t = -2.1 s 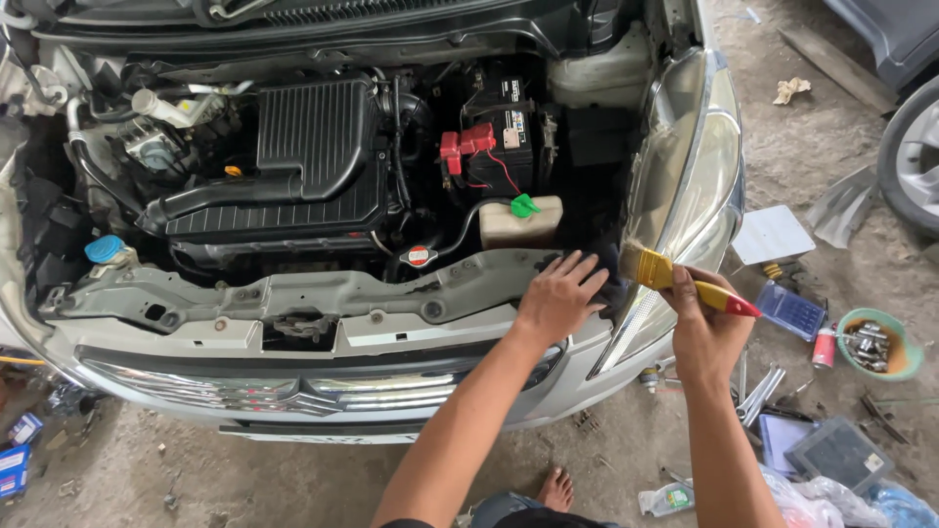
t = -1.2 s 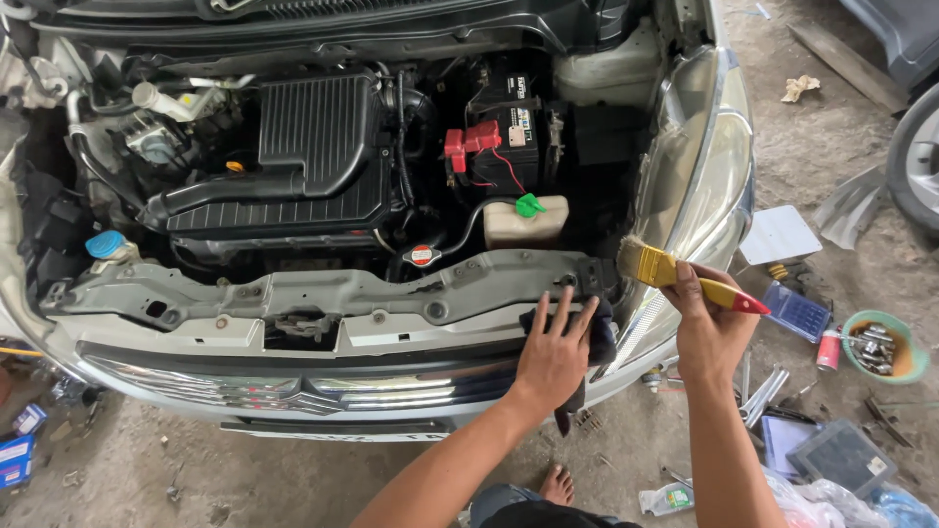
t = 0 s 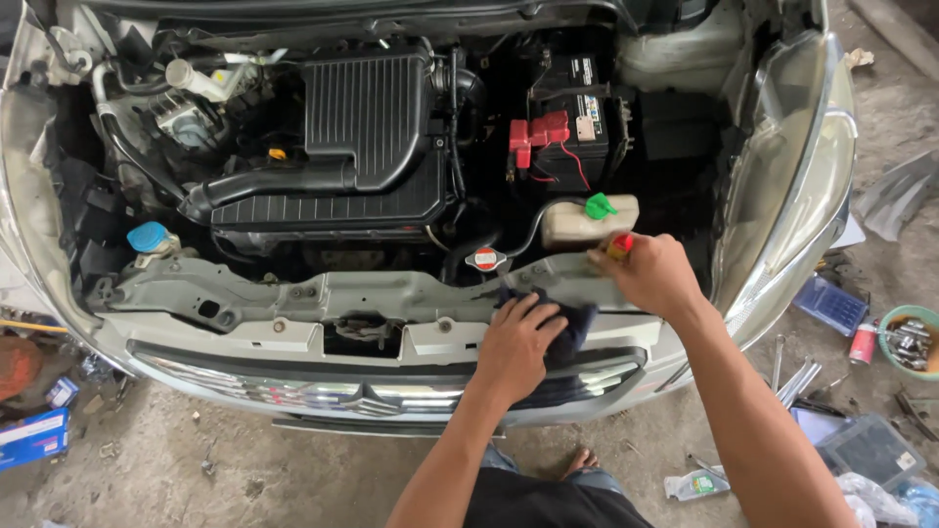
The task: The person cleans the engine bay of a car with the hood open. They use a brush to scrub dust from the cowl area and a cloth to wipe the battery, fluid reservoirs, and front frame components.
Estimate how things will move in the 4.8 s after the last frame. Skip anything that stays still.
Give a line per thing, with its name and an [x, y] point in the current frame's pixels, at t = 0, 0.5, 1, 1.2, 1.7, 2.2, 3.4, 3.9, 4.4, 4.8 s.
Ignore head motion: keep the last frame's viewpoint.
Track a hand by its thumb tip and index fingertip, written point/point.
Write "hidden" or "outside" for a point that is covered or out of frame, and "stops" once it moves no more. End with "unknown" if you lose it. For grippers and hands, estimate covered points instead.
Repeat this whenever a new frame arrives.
yellow paintbrush with red-tipped handle: [616, 248] [603, 241] [557, 237] [548, 241] [546, 258] [588, 273] [630, 338] [668, 356] [637, 371] [663, 358]
dark blue cloth: [560, 323] [515, 287] [500, 284] [495, 287] [493, 294] [499, 298] [510, 305] [514, 304] [547, 291] [581, 288]
left hand: [531, 339]/[562, 324] [495, 306]/[526, 293] [476, 307]/[505, 292] [474, 305]/[499, 291] [474, 308]/[495, 290] [478, 313]/[497, 294] [490, 318]/[506, 294] [492, 318]/[509, 292] [527, 304]/[546, 278] [561, 302]/[580, 275]
right hand: [599, 260]/[613, 254] [584, 249]/[604, 254] [543, 243]/[553, 242] [537, 248]/[548, 245] [527, 257]/[532, 254] [563, 272]/[572, 269] [612, 336]/[613, 326] [655, 353]/[651, 345] [624, 373]/[620, 366] [650, 358]/[653, 347]

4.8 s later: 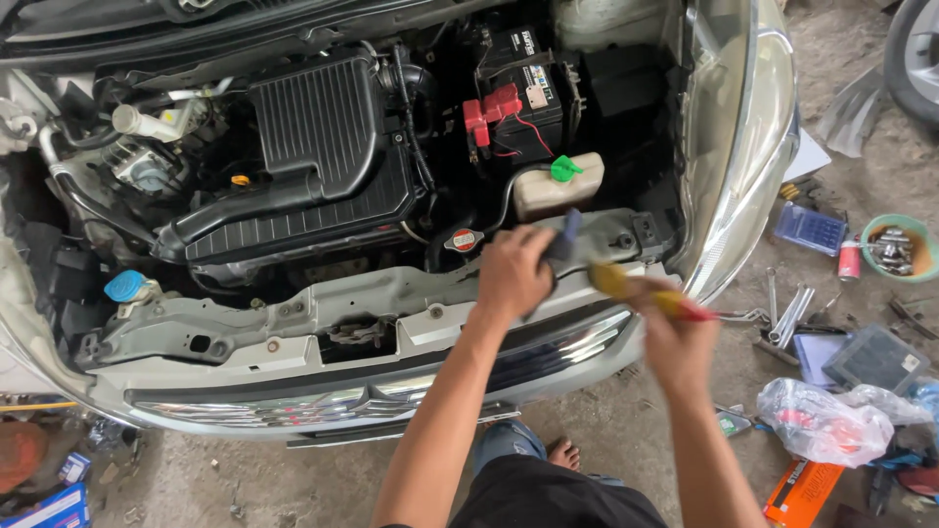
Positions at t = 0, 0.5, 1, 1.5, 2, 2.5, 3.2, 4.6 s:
yellow paintbrush with red-tipped handle: [646, 292] [689, 283] [677, 286] [683, 288] [685, 280] [621, 260] [658, 275] [555, 245]
dark blue cloth: [558, 246] [585, 237] [578, 224] [572, 253] [550, 282] [545, 290] [561, 260] [504, 244]
left hand: [542, 263]/[554, 233] [596, 249]/[582, 241] [594, 240]/[577, 226] [597, 279]/[590, 252] [571, 316]/[574, 283] [571, 314]/[566, 287] [610, 285]/[599, 244] [518, 261]/[510, 252]
right hand: [633, 295]/[634, 284] [684, 278]/[689, 273] [666, 271]/[668, 272] [670, 271]/[676, 274] [682, 269]/[683, 270] [610, 252]/[614, 248] [651, 265]/[656, 263] [542, 242]/[545, 236]

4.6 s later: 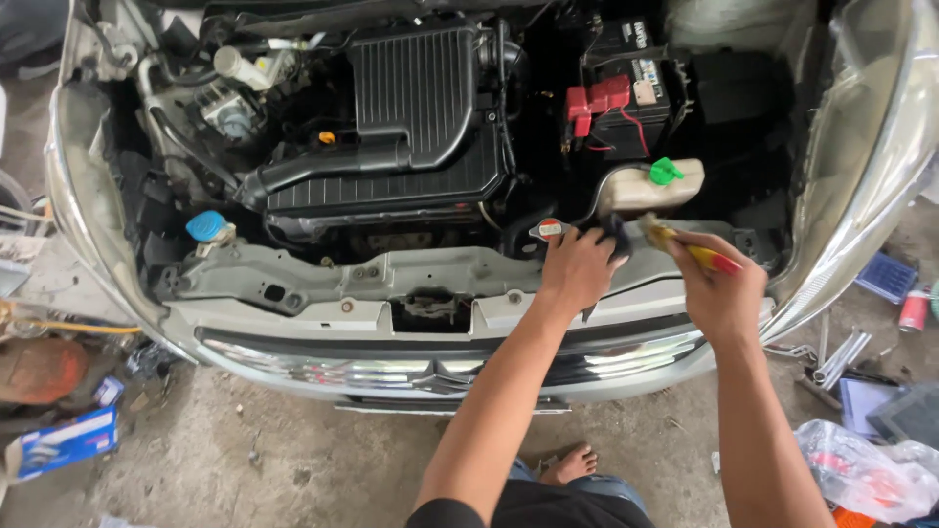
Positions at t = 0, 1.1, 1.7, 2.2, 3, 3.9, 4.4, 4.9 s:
yellow paintbrush with red-tipped handle: [687, 248] [508, 245] [473, 246] [483, 248] [552, 285] [515, 306] [483, 290] [539, 323]
dark blue cloth: [609, 239] [449, 272] [438, 279] [436, 274] [440, 283] stops
left hand: [622, 258]/[612, 248] [452, 266]/[444, 249] [440, 261]/[431, 244] [436, 258]/[425, 241] [440, 263]/[429, 249] [441, 265]/[429, 250] [436, 266]/[427, 250] [452, 274]/[446, 266]
right hand: [673, 243]/[675, 237] [502, 252]/[501, 239] [443, 251]/[456, 246] [470, 242]/[480, 241] [537, 283]/[541, 275] [495, 300]/[498, 294] [475, 281]/[482, 281] [523, 318]/[528, 306]

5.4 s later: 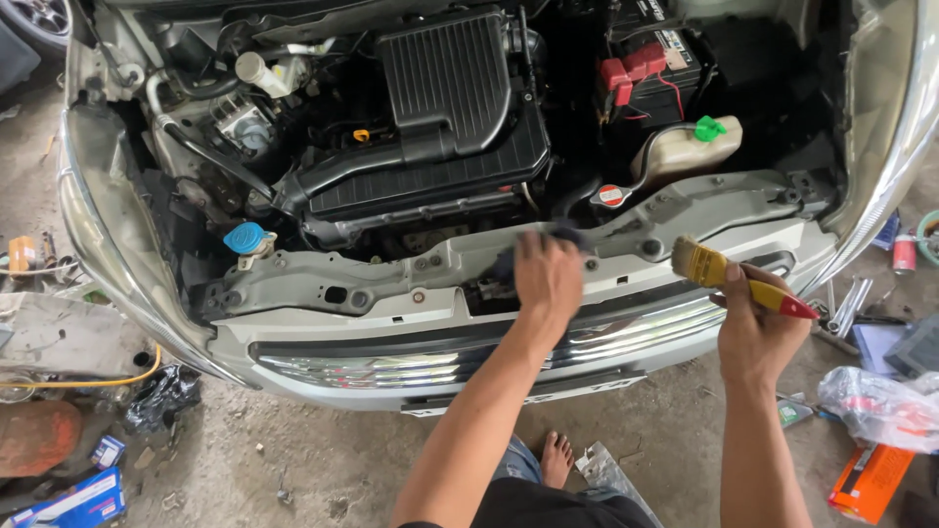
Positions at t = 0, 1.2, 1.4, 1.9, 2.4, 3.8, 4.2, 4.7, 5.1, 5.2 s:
yellow paintbrush with red-tipped handle: [738, 279] [701, 262] [708, 262] [728, 270] [702, 264] [510, 216] [438, 213] [420, 221] [498, 226] [451, 242]
dark blue cloth: [543, 246] [587, 235] [558, 244] [579, 239] [566, 261] [387, 248] [376, 239] [380, 254] [359, 257] [358, 255]
left hand: [580, 256]/[562, 252] [637, 252]/[635, 229] [586, 258]/[593, 250] [621, 259]/[617, 238] [605, 278]/[595, 249] [388, 258]/[383, 235] [379, 251]/[373, 231] [377, 255]/[377, 235] [358, 257]/[356, 236] [356, 257]/[355, 236]
right hand: [730, 270]/[736, 268] [698, 253]/[696, 250] [705, 254]/[704, 250] [730, 260]/[730, 259] [702, 255]/[697, 255] [492, 223]/[502, 218] [419, 220]/[426, 214] [407, 227]/[411, 218] [470, 229]/[480, 229] [433, 248]/[448, 240]

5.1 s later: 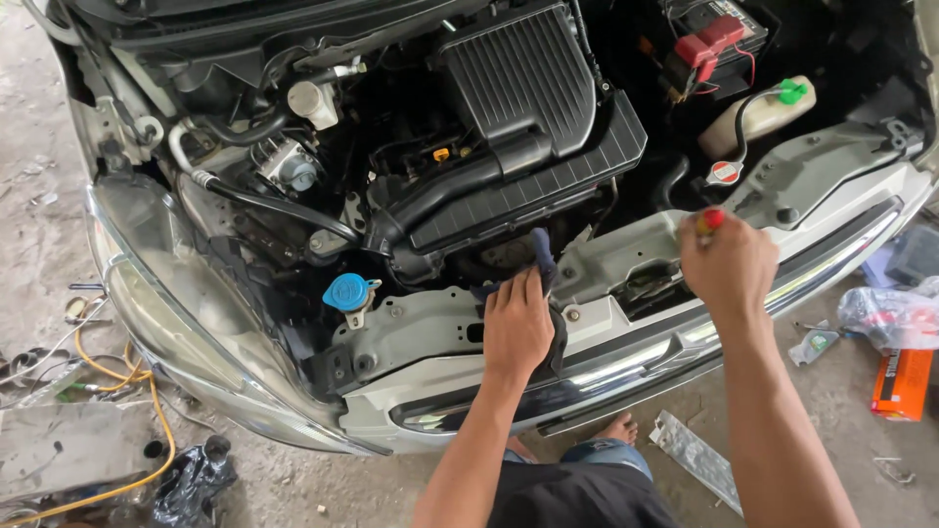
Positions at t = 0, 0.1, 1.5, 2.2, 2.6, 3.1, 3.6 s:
yellow paintbrush with red-tipped handle: [704, 227] [656, 254] [627, 256] [590, 253] [589, 253] [616, 248] [654, 261]
right hand: [667, 236]/[675, 234] [638, 264]/[644, 252] [606, 257]/[612, 254] [582, 257]/[584, 255] [567, 261]/[570, 256] [598, 250]/[603, 247] [635, 263]/[637, 258]

